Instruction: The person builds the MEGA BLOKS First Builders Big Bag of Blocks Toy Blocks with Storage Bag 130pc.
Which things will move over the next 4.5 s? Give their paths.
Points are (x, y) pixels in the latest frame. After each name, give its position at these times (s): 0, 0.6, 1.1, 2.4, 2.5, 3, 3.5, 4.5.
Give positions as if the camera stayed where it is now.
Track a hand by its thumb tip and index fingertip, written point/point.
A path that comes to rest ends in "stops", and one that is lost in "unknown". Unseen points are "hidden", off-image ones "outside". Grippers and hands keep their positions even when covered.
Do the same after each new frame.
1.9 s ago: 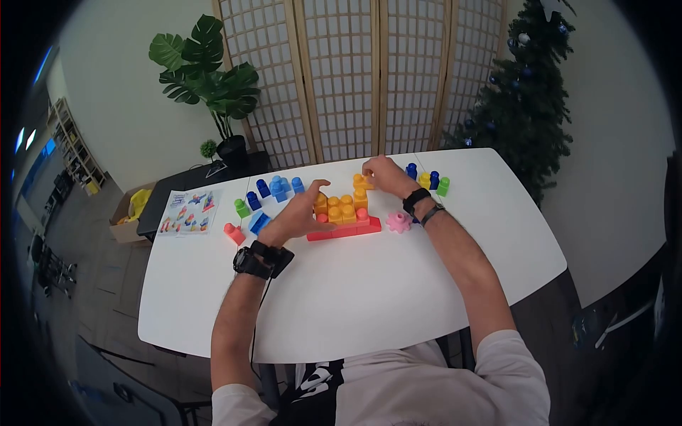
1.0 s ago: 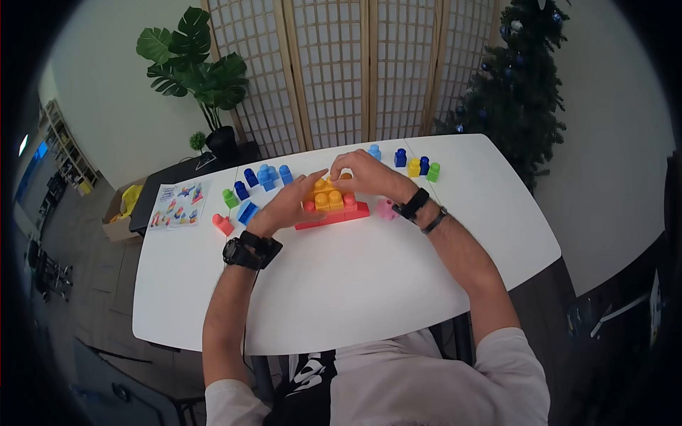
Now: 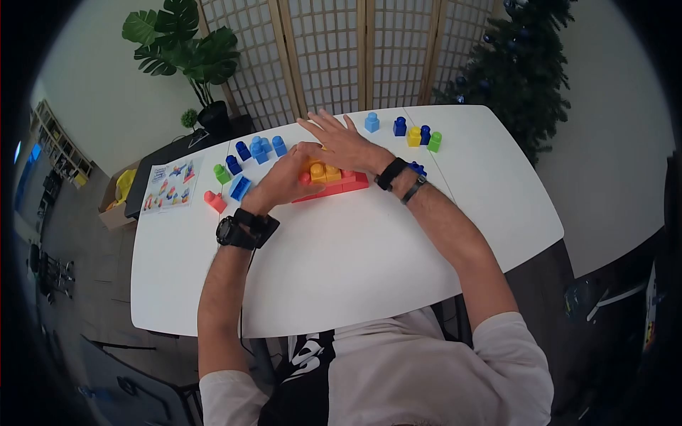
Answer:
yellow block: hidden hidden hidden (260, 202) (260, 202) (260, 203) (279, 141) (297, 151)
yellow block: (413, 136) (413, 136) (413, 136) (413, 136) (413, 136) (414, 143) (400, 128) (343, 144)
left hand: (321, 181)/(320, 148) (325, 186)/(317, 147) (323, 187)/(317, 139) (215, 172)/(211, 158) (217, 173)/(215, 160) (252, 194)/(244, 182) (277, 145)/(273, 130) (291, 154)/(287, 126)
right hand: (301, 148)/(301, 118) (306, 138)/(304, 140) (306, 143)/(306, 122) (423, 127)/(420, 114) (422, 132)/(417, 118) (420, 138)/(415, 132) (401, 124)/(398, 116) (349, 136)/(343, 119)

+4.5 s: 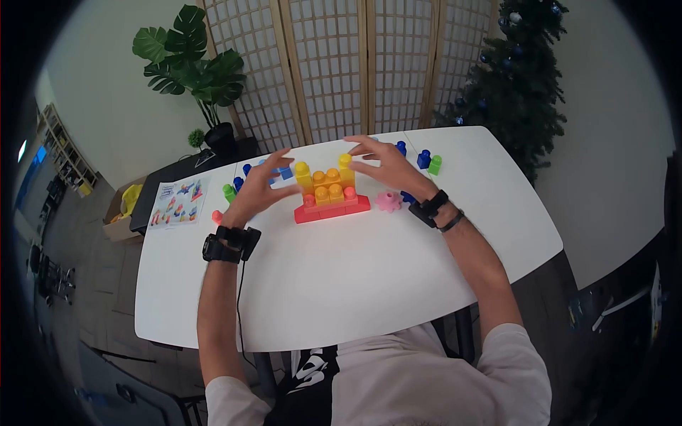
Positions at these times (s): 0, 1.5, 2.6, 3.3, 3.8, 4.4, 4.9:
dark blue block: (239, 183) (313, 156) (317, 171) stops
dark blue block: (424, 159) (369, 130) (332, 169) stops
left hand: (297, 177)/(293, 150) (308, 150)/(311, 139) (319, 184)/(316, 154) (317, 182)/(317, 170) stops
right hand: (352, 161)/(346, 144) (377, 125)/(382, 114) (330, 178)/(325, 150) (332, 178)/(324, 156) (334, 178)/(326, 156) (338, 183)/(326, 155) (341, 182)/(327, 156)

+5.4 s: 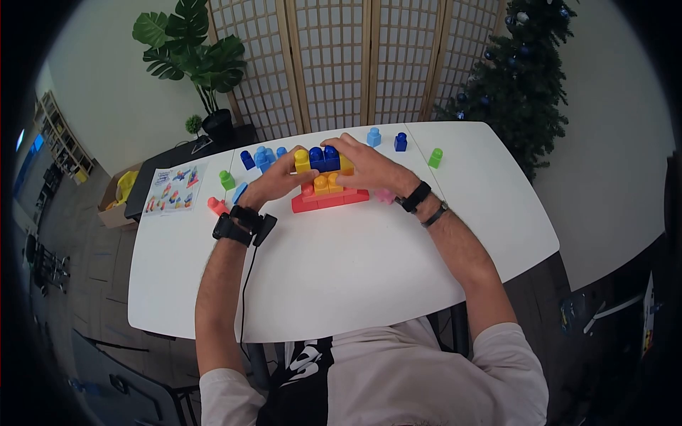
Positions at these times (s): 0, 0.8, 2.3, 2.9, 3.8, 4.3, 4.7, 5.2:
left hand: (317, 171)/(315, 161) (320, 175)/(315, 162) (323, 182)/(313, 162) (321, 192)/(313, 160) (302, 148)/(312, 156) stops
right hand: (340, 176)/(327, 145) (334, 179)/(324, 146) (327, 175)/(328, 146) (333, 190)/(327, 146) (330, 188)/(330, 149) (328, 168)/(332, 148) stops

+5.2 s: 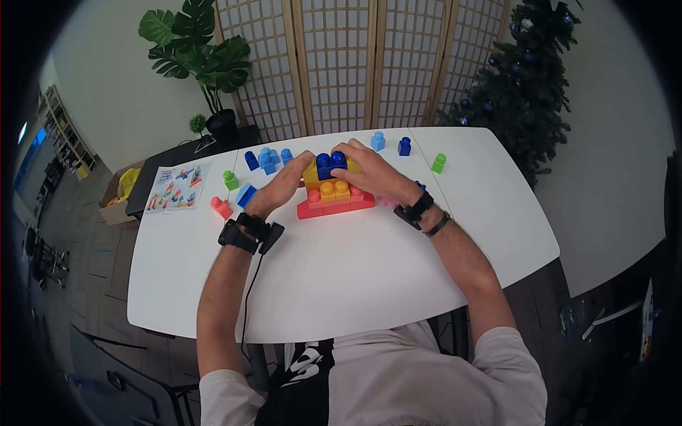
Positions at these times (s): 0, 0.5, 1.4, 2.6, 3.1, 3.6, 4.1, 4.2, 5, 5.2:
green block: (230, 180) (230, 180) (231, 181) (307, 155) stops
green block: (438, 163) (438, 163) (438, 163) (358, 143) (354, 147) stops
dark blue block: (252, 160) (252, 160) (252, 160) (252, 160) (252, 160) (252, 160) (251, 165) (250, 165) (250, 170) (250, 141)
dark blue block: (404, 147) (404, 147) (404, 147) (404, 147) (404, 147) (404, 147) (404, 147) (404, 147) (406, 147) (397, 129)
left hand: (307, 150)/(319, 162) (308, 150)/(319, 155) (230, 178)/(228, 162) (308, 161)/(309, 146) (307, 163)/(308, 146) (309, 162)/(307, 146) (301, 150)/(300, 128) (272, 124)/(275, 109) (247, 159)/(244, 153) (246, 131)/(243, 124)
right hand: (333, 171)/(333, 154) (334, 177)/(331, 142) (433, 167)/(434, 150) (355, 152)/(349, 129) (351, 158)/(345, 135) (352, 159)/(349, 140) (370, 121)/(367, 105) (385, 118)/(383, 105) (407, 145)/(408, 136) (401, 127)/(405, 118)

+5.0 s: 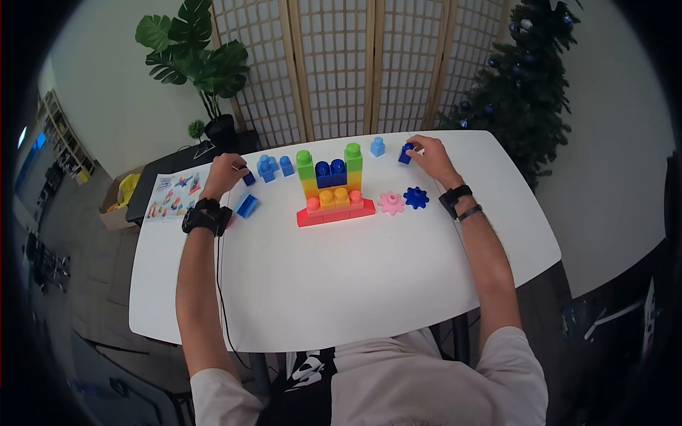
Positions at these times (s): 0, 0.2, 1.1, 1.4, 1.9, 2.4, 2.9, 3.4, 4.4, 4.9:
dark blue block: (248, 178) (247, 149) (320, 162) (321, 163) (320, 163) (322, 169) stops
dark blue block: (406, 153) (398, 137) (335, 162) stops
medium blue block: (273, 163) (273, 163) (273, 163) (273, 163) (273, 163) (273, 163) (293, 165) (308, 154) (355, 125) (334, 145)
medium blue block: (287, 166) (287, 166) (287, 166) (287, 166) (287, 166) (287, 166) (287, 166) (295, 161) (319, 145) (318, 148)
left hand: (246, 166)/(243, 160) (244, 139)/(241, 132) (323, 159)/(324, 145) (327, 164)/(323, 147) (331, 170)/(326, 142) (266, 164)/(267, 149) (290, 170)/(291, 154) (310, 171)/(313, 163) (325, 144)/(319, 128) (324, 150)/(320, 132)
right hand: (408, 151)/(408, 141) (401, 132)/(405, 123) (336, 160)/(339, 145) (337, 166)/(336, 143) (335, 170)/(335, 142) (371, 134)/(369, 120) (360, 149)/(351, 138) (346, 175)/(339, 162) (356, 121)/(361, 114) (335, 140)/(338, 130)

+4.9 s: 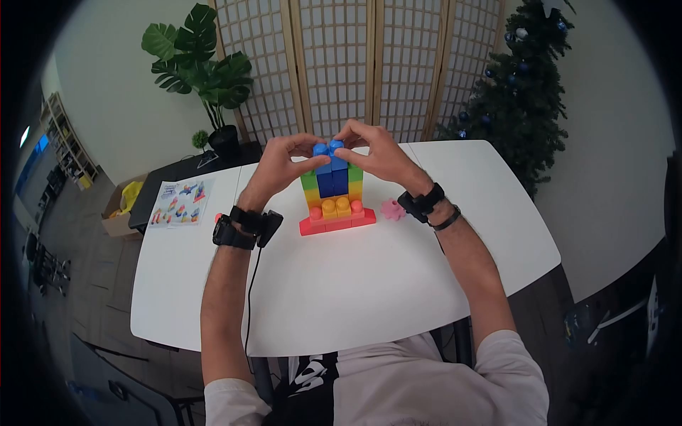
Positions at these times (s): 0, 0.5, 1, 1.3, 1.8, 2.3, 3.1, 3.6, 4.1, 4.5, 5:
wide light blue rounded block: (270, 176) (270, 176) (270, 176) (270, 176) (270, 176) (291, 148) (333, 135) (334, 145) (327, 154) stops
small light blue block: (377, 158) (377, 158) (377, 158) (377, 158) (377, 158) (379, 156) (374, 133) (334, 105) (327, 122) stops
left hand: (327, 160)/(323, 142) (327, 160)/(323, 142) (278, 130)/(280, 110) (234, 150)/(232, 143) (266, 172)/(259, 152) (286, 159)/(280, 145) (328, 153)/(324, 134) (328, 154)/(328, 139) stops
right hand: (337, 151)/(340, 141) (336, 158)/(340, 142) (367, 128)/(364, 112) (390, 137)/(388, 131) (372, 146)/(372, 140) (377, 160)/(381, 144) (375, 139)/(377, 126) (338, 113)/(335, 92) (330, 132)/(325, 111) (331, 137)/(325, 113) (324, 146)/(320, 128)

